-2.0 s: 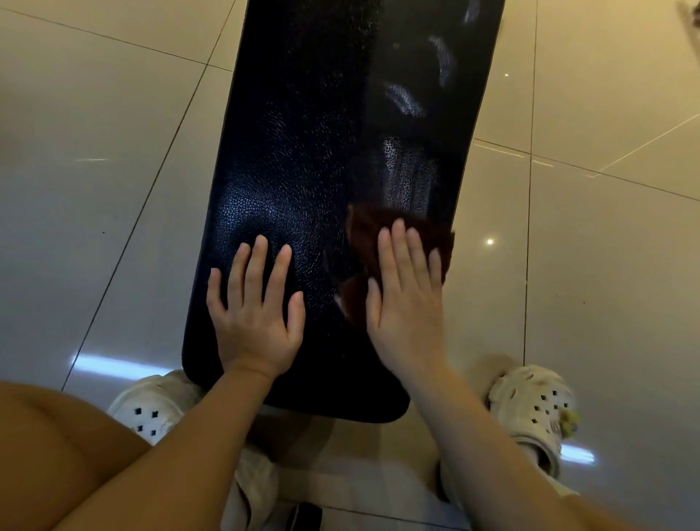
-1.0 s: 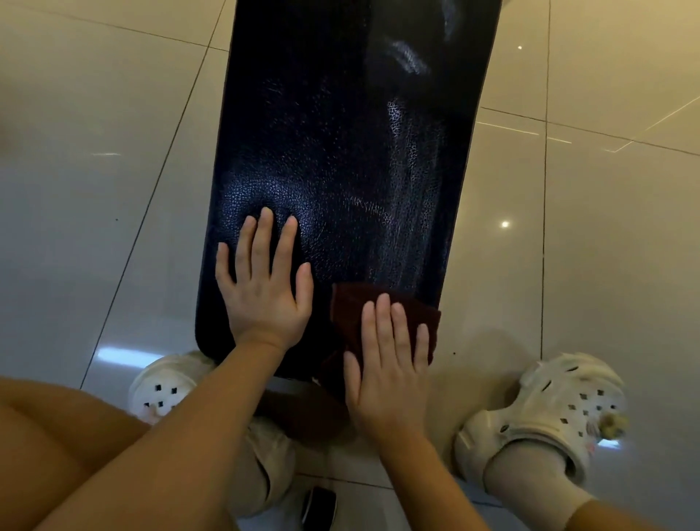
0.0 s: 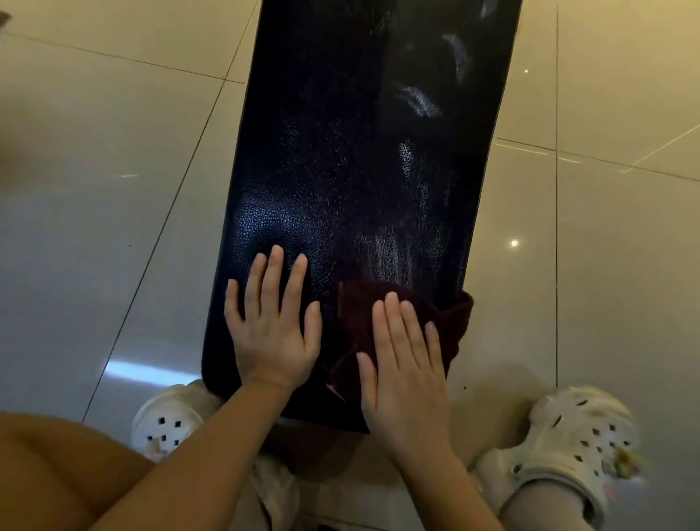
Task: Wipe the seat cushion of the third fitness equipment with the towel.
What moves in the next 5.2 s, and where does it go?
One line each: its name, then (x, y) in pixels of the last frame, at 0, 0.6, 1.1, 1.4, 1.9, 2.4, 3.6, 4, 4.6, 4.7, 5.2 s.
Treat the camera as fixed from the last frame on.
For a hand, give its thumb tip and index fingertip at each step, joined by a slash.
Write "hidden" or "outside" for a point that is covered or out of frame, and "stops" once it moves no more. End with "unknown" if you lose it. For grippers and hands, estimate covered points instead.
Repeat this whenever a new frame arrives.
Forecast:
dark maroon towel: (396, 334) (396, 297) (402, 279) (406, 249) (400, 235) (399, 220) (399, 317) (411, 205) (398, 315) (404, 262) (390, 372)
right hand: (365, 349)/(382, 303) (356, 292)/(369, 247) (353, 283)/(396, 232) (361, 261)/(394, 211) (363, 254)/(401, 205) (375, 236)/(406, 192) (370, 326)/(392, 275) (372, 200)/(414, 154) (369, 313)/(406, 269) (371, 253)/(414, 209) (359, 378)/(383, 330)

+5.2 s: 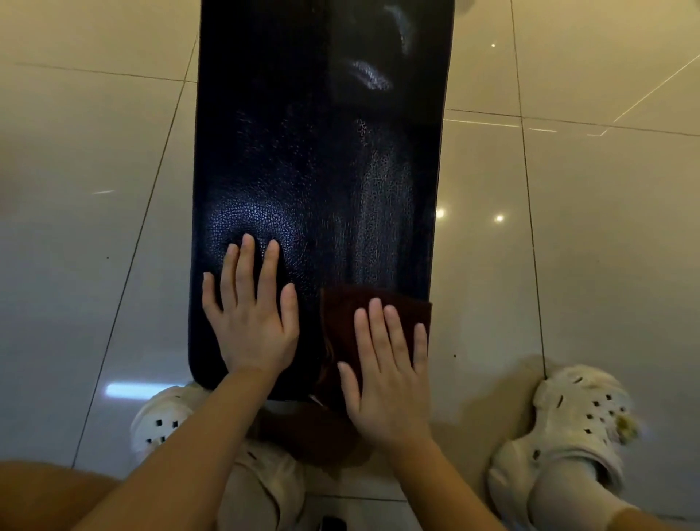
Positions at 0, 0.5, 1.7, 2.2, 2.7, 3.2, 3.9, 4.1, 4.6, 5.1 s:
dark maroon towel: (374, 345) (377, 174) (370, 177) (378, 315) (378, 184) (399, 310) (420, 325) (421, 290) (443, 354) (432, 363)
left hand: (284, 283)/(265, 241) (284, 282)/(265, 240) (284, 281)/(266, 240) (284, 282)/(266, 241) (283, 283)/(264, 241) (283, 282)/(265, 239) (334, 271)/(268, 241) (335, 271)/(269, 241) (329, 266)/(268, 239) (335, 272)/(268, 238)
right hand: (346, 355)/(363, 306) (343, 176)/(372, 128) (320, 179)/(351, 123) (352, 321)/(370, 274) (345, 175)/(377, 128) (384, 313)/(426, 278) (421, 311)/(434, 283) (401, 275)/(440, 234) (418, 342)/(446, 298) (408, 372)/(423, 327)

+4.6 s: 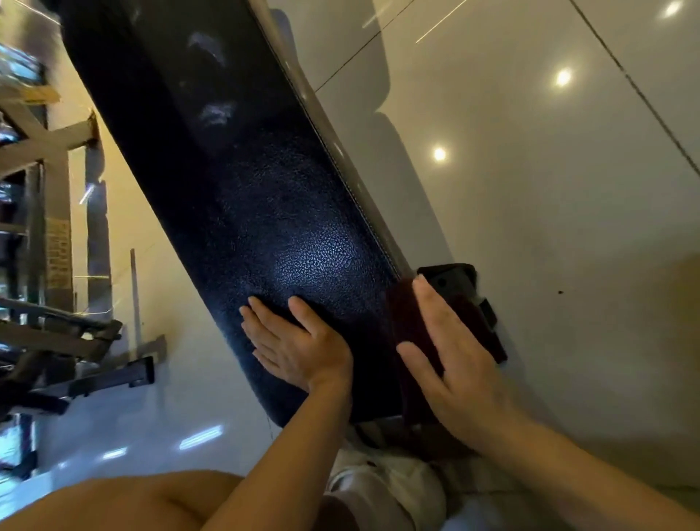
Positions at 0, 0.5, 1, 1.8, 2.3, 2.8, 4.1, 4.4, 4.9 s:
dark maroon towel: (435, 339) (448, 346) (400, 269) (381, 254) (357, 209) (324, 128) (293, 78) (367, 181) (316, 135)
right hand: (392, 341)/(414, 270) (408, 373)/(427, 305) (381, 308)/(387, 249) (357, 252)/(369, 198) (336, 223)/(346, 168) (291, 132)/(302, 77) (277, 96)/(283, 45) (327, 183)/(329, 137) (312, 148)/(311, 104)

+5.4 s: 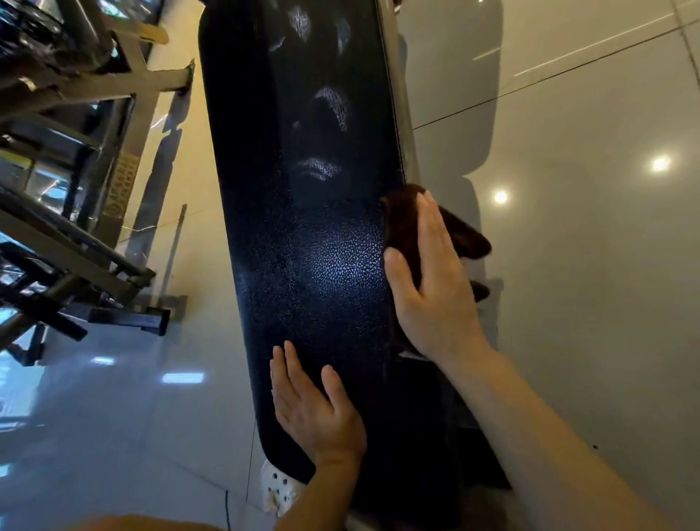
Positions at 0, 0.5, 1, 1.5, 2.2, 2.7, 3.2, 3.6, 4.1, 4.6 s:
dark maroon towel: (424, 252) (457, 350) (450, 358) (446, 368) (428, 278) (456, 469) (355, 449) (355, 449) (405, 490) (390, 409)
left hand: (323, 366)/(288, 342) (323, 364)/(287, 341) (324, 367)/(286, 341) (323, 367)/(284, 342) (323, 365)/(286, 341) (325, 367)/(283, 341) (238, 416)/(276, 417) (316, 471)/(301, 448) (286, 453)/(283, 461) (261, 379)/(251, 360)
right hand: (388, 245)/(418, 191) (400, 353)/(443, 286) (393, 334)/(439, 274) (397, 369)/(440, 306) (388, 263)/(428, 210) (456, 440)/(440, 404) (298, 504)/(300, 445) (342, 381)/(373, 323) (356, 503)/(368, 440) (338, 327)/(347, 266)

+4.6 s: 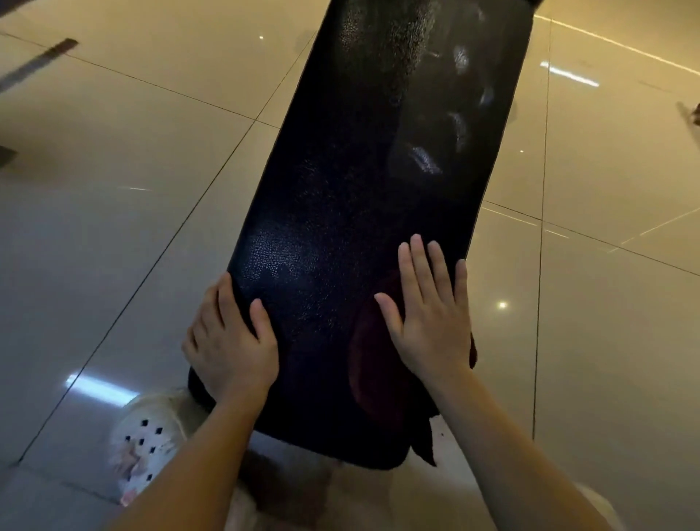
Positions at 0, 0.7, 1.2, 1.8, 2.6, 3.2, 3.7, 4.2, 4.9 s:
dark maroon towel: (402, 361) (384, 410) outside outside (389, 312) (341, 343) (335, 275) (281, 385) (366, 454)
left hand: (256, 302)/(226, 279) (327, 339)/(308, 315) (407, 473)/(399, 484) outside (262, 301)/(236, 271) (253, 301)/(238, 272) (163, 320)/(170, 302) (129, 418)/(132, 386) (314, 490)/(314, 459)
right hand: (385, 284)/(411, 242) (398, 373)/(388, 329) (518, 503)/(557, 489) (518, 464)/(583, 482) (358, 307)/(377, 253) (288, 370)/(296, 310) (297, 246)/(317, 200) (237, 423)/(240, 368) (376, 447)/(417, 410)

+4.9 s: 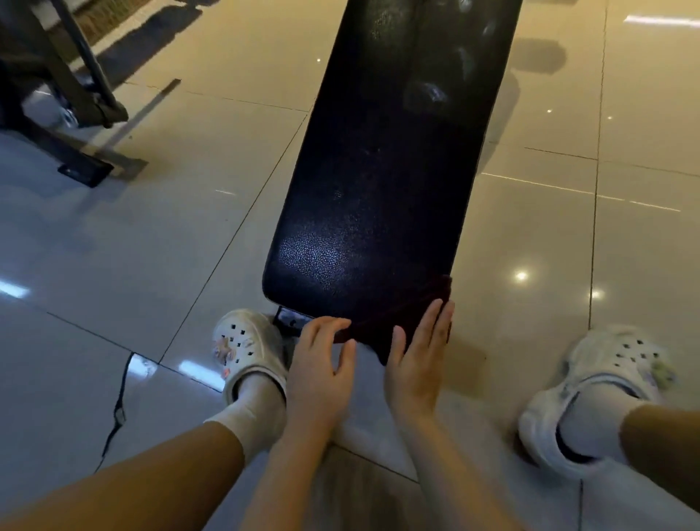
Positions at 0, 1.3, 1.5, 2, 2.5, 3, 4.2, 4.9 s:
dark maroon towel: (392, 323) (496, 346) (491, 343) (461, 372) (394, 282) (416, 242) (435, 221) (411, 272)
left hand: (349, 338)/(349, 320) (402, 328)/(404, 330) (420, 356)/(405, 330) (373, 343)/(379, 328) (355, 228)/(360, 202) (381, 188)/(361, 160) (383, 190)/(362, 161) (394, 198)/(366, 160)
right hand: (401, 321)/(438, 299) (586, 265)/(573, 260) (619, 272)/(589, 246) (558, 329)/(571, 324) (425, 252)/(468, 231) (447, 200)/(480, 190) (454, 185)/(472, 185) (433, 257)/(454, 253)

